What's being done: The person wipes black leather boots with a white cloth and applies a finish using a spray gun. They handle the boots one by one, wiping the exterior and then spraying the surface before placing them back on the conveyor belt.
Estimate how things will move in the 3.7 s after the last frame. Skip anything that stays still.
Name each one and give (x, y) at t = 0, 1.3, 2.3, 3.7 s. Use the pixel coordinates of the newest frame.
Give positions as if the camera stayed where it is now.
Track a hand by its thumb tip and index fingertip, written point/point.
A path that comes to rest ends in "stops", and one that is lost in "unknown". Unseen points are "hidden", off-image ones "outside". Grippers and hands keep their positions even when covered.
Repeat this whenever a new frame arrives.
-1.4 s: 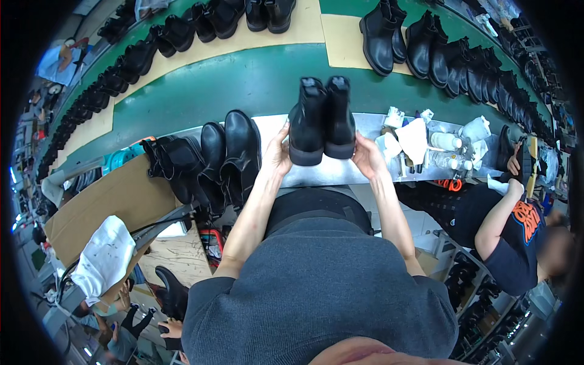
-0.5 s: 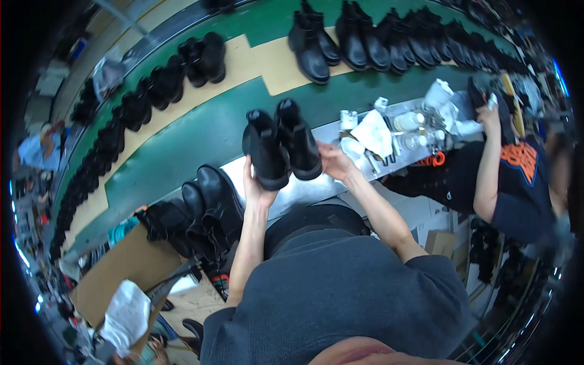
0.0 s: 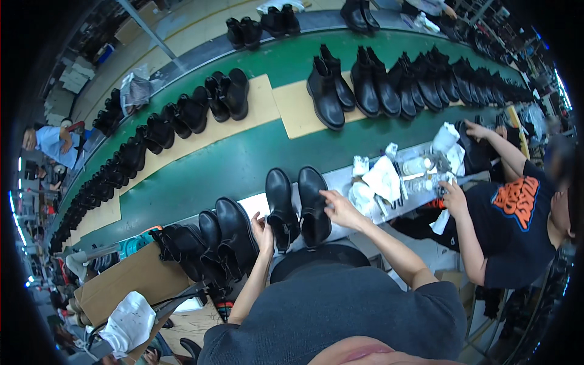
black leather ankle boot: (281, 208) (303, 216) (311, 11) (308, 22)
black leather ankle boot: (314, 205) (327, 200) (329, 7) (331, 23)
black leather ankle boot: (369, 16) (369, 16) (369, 16) (385, 19)
black leather ankle boot: (353, 16) (353, 16) (353, 16) (370, 26)
left hand: (267, 219)/(258, 212) (302, 210)/(305, 222) (310, 172)/(272, 150) (310, 174)/(269, 154)
right hand: (326, 211)/(322, 192) (336, 231)/(339, 223) (320, 4)/(324, 2) (392, 22)/(407, 30)

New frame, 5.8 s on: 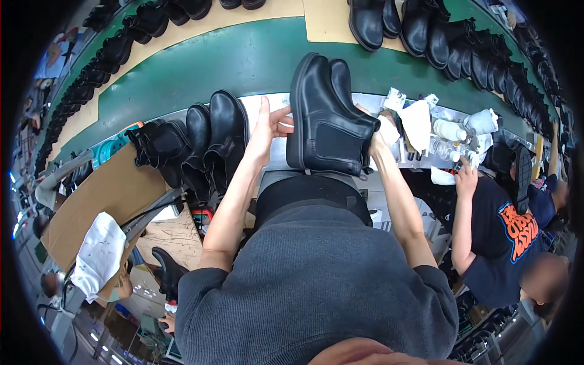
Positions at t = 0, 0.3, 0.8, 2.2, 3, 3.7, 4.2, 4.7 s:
black leather ankle boot: (321, 119) (306, 111) (301, 83) (322, 84) (317, 56) (294, 88) (328, 82) (343, 81)
black leather ankle boot: (345, 96) (349, 110) (347, 110) (376, 94) (359, 73) (341, 151) stops
white wiping cloth: (387, 132) (387, 132) (387, 132) (387, 132) (387, 132) (379, 145) (383, 143) (434, 186)
left hand: (263, 98)/(293, 110) (267, 100)/(292, 102) (291, 102)/(317, 103) (290, 93)/(305, 76) (285, 75)/(309, 83) (273, 115)/(258, 97) (314, 109)/(274, 82) (322, 102)/(283, 75)
right hand: (360, 105)/(344, 110) (369, 110)/(355, 110) (381, 119)/(373, 99) (395, 99)/(374, 90) (376, 85)/(358, 83) (385, 142)/(396, 133) (380, 138)/(387, 139) (447, 173)/(446, 170)

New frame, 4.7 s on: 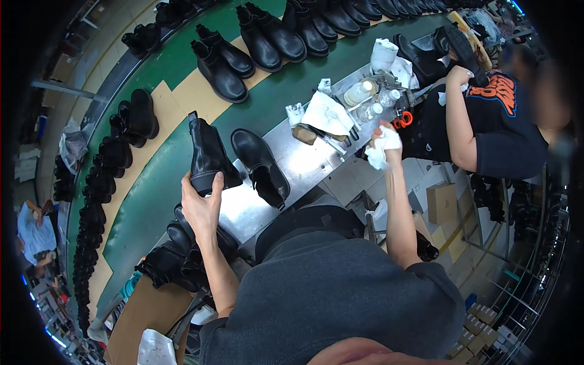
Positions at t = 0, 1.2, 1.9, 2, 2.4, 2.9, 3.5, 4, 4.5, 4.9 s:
black leather ankle boot: (210, 155) (231, 164) (216, 171) stops
white wiping cloth: (381, 148) (242, 188) (204, 190) stops
left hand: (219, 174)/(190, 175) (255, 184)/(215, 175) (241, 185)/(202, 179) stops
right hand: (383, 126)/(380, 125) (254, 166)/(228, 156) (225, 169)/(213, 160) (222, 171)/(210, 161) (224, 171)/(212, 159) (222, 171)/(212, 159) (219, 169)/(205, 162) (223, 167)/(206, 163) (225, 171)/(206, 164) (226, 170)/(211, 161)

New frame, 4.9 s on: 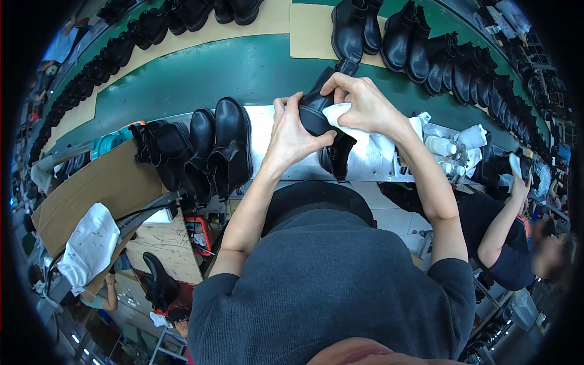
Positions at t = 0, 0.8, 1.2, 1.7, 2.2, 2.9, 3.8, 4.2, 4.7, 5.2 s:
black leather ankle boot: (319, 102) (317, 103) (319, 100) (320, 101) (320, 100) (315, 96) (320, 93) (318, 96) (314, 91) (304, 89)
white wiping cloth: (340, 117) (335, 112) (337, 110) (339, 113) (340, 114) (341, 110) (338, 106) (341, 109) (377, 102) (370, 145)
left hand: (331, 136)/(299, 94) (328, 131)/(295, 92) (330, 131)/(297, 91) (330, 132)/(296, 92) (329, 132)/(298, 92) (324, 126)/(294, 90) (329, 128)/(297, 90) (327, 128)/(297, 89) (321, 127)/(287, 91) (305, 121)/(277, 94)
right hand: (339, 114)/(328, 93) (335, 104)/(325, 88) (336, 106)/(329, 89) (337, 108)/(329, 91) (339, 110)/(328, 91) (334, 105)/(321, 89) (336, 103)/(327, 85) (340, 107)/(324, 90) (380, 99)/(368, 78) (395, 153)/(413, 141)

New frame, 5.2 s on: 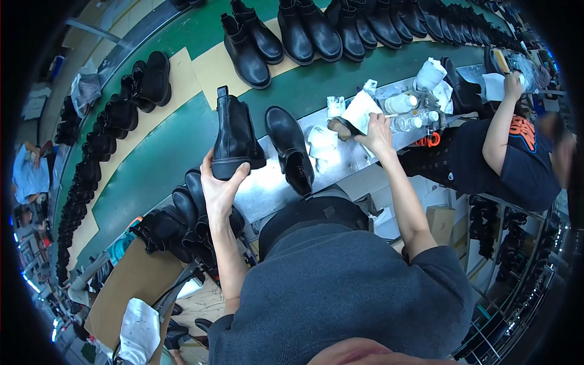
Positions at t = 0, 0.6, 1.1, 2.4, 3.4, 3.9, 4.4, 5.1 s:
black leather ankle boot: (235, 137) (236, 132) (235, 132) (221, 129) (203, 105) (217, 119) (229, 121) (221, 130)
white polishing cloth: (361, 110) (374, 120) (406, 104) (361, 113) (238, 137) (248, 142) (249, 127) (237, 138)
left hand: (247, 166)/(219, 151) (249, 159)/(218, 144) (246, 157)/(218, 140) (245, 163)/(196, 151) (237, 148)/(240, 125) (260, 148)/(176, 166) (250, 158)/(171, 163) (241, 170)/(186, 161)
right hand: (362, 136)/(372, 115) (374, 117)/(376, 112) (407, 100)/(405, 94) (352, 99)/(347, 103) (233, 128)/(233, 132) (249, 131)/(257, 120) (247, 120)/(250, 118) (226, 133)/(226, 124)

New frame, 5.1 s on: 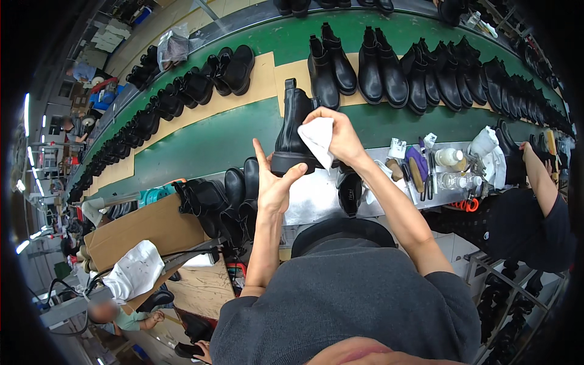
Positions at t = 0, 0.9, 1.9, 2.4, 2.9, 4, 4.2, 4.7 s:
black leather ankle boot: (295, 132) (302, 178) (291, 166) (300, 180) (300, 179) (298, 184) (275, 174) (310, 168)
black leather ankle boot: (349, 192) (349, 192) (358, 168) (344, 181) (353, 170) (355, 171) (378, 151) (334, 159)
white polishing cloth: (317, 140) (422, 155) stops
left hand: (306, 169)/(257, 146) (312, 209)/(291, 190) (298, 198)/(275, 185) (307, 153)/(275, 143) (302, 146)/(291, 137) (295, 138)/(297, 137) (244, 134)/(277, 120) (296, 141)/(285, 145)
right hand: (305, 134)/(307, 127) (358, 197)/(365, 170) (378, 172)/(372, 151) (319, 168)/(344, 134) (332, 150)/(338, 123) (333, 137)/(335, 123) (380, 104)/(347, 112) (322, 140)/(341, 122)

